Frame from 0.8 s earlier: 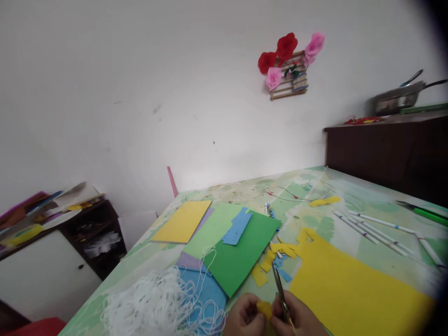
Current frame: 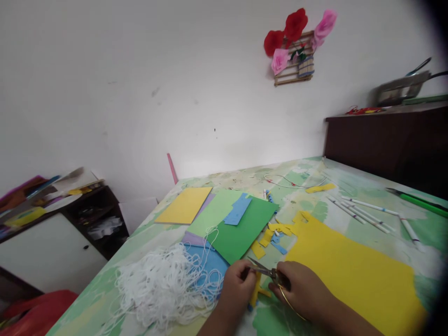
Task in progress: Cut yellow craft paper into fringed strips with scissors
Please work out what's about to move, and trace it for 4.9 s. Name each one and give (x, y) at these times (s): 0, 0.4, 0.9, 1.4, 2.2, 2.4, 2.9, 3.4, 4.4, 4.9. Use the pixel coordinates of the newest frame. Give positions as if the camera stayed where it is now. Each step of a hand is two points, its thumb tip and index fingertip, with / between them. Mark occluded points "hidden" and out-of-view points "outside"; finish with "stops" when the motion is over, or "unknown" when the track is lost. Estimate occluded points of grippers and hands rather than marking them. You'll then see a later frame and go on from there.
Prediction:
gold-handled scissors: (273, 274) (272, 276) (273, 274) (283, 263) (283, 256) (280, 256) (278, 253) (284, 249) (282, 251) (279, 254)
small yellow paper piece: (255, 289) (256, 288) (253, 277) (249, 277) (261, 270) (258, 270) (258, 274) (258, 290) (247, 268) (251, 269)
left hand: (253, 269)/(257, 273) (254, 272)/(255, 277) (250, 262)/(249, 268) (247, 262)/(241, 265) (263, 270)/(260, 269) (265, 271)/(261, 270) (272, 276)/(268, 275) (263, 277)/(263, 272) (229, 243)/(242, 244) (226, 242)/(241, 239)
right hand: (274, 284)/(284, 286) (278, 287)/(283, 285) (277, 282)/(285, 283) (275, 270)/(288, 277) (277, 274)/(267, 269) (278, 276)/(268, 273) (275, 268)/(269, 275) (280, 256)/(275, 267) (282, 261)/(275, 272) unknown

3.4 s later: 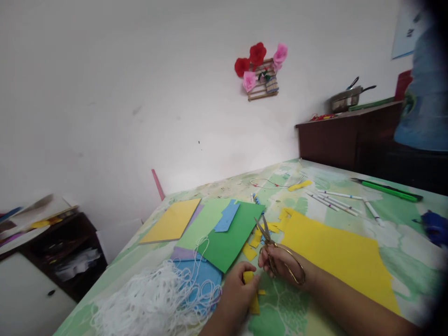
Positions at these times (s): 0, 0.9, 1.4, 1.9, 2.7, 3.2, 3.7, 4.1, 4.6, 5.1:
gold-handled scissors: (269, 242) (267, 244) (265, 247) (262, 250) (269, 242) (270, 241) (265, 244) (265, 258) (262, 271) (263, 270)
small yellow paper piece: (251, 290) (238, 269) (242, 269) (247, 272) (250, 266) (241, 259) (234, 259) (237, 263) (246, 284) (244, 278)
left hand: (255, 275)/(254, 271) (218, 247)/(232, 246) (216, 247)/(230, 241) (245, 279)/(236, 246) (250, 277)/(240, 248) unknown

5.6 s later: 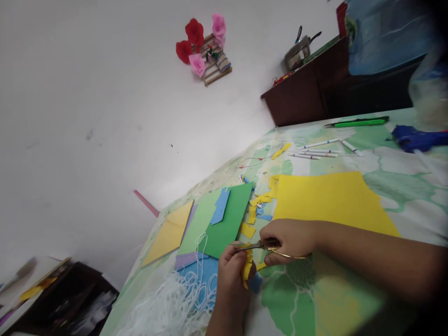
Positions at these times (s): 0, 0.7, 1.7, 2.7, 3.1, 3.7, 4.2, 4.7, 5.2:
small yellow paper piece: (247, 261) (241, 253) (232, 249) (238, 250) (239, 253) (241, 255) (243, 257) (243, 257) (241, 253)
left hand: (247, 249)/(246, 253) (241, 243)/(238, 244) (234, 243)/(229, 240) (235, 239)/(231, 239) (238, 241)/(234, 240) stops
right hand: (268, 263)/(273, 252) (265, 253)/(273, 245) (266, 251)/(274, 246) (266, 252)/(277, 247) (264, 253)/(275, 247) (263, 253)/(275, 247) (262, 257)/(275, 249) (262, 256)/(278, 247) (261, 253)/(274, 242)

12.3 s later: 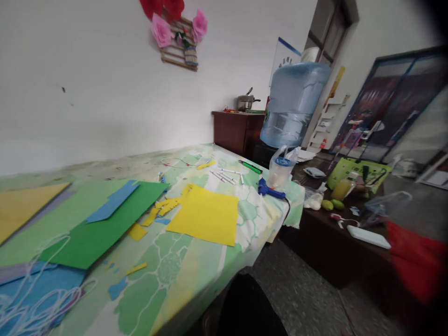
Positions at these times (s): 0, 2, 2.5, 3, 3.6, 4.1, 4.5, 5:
gold-handled scissors: hidden (245, 247) (256, 267) (269, 293) (243, 291) (230, 313) (222, 335) outside
large yellow paper sheet: (206, 215) (206, 215) (203, 232) (193, 276) (184, 276) (177, 287) (175, 291) (170, 297)

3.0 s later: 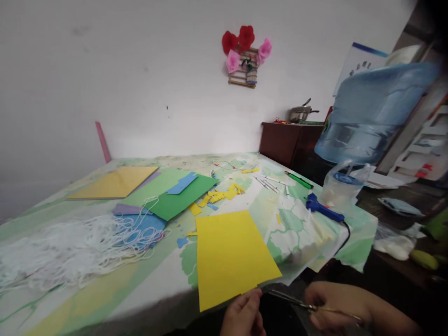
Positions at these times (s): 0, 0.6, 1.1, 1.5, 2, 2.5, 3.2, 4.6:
gold-handled scissors: (309, 307) (279, 291) (264, 302) (256, 314) (245, 322) (245, 328) (252, 321) outside
large yellow paper sheet: (232, 256) (226, 251) (219, 258) (217, 261) (213, 265) (207, 273) (203, 273) (213, 280)
left hand: (256, 288)/(261, 296) (234, 284)/(230, 301) (220, 297)/(216, 314) (218, 305)/(217, 319) (216, 314)/(218, 325) (215, 328)/(215, 302) (197, 325)/(198, 333) outside
right hand: (313, 326)/outside (278, 310)/(292, 308) (262, 323)/(274, 329) outside/(245, 329) outside/(221, 325) outside/(220, 322) outside/(240, 322) outside

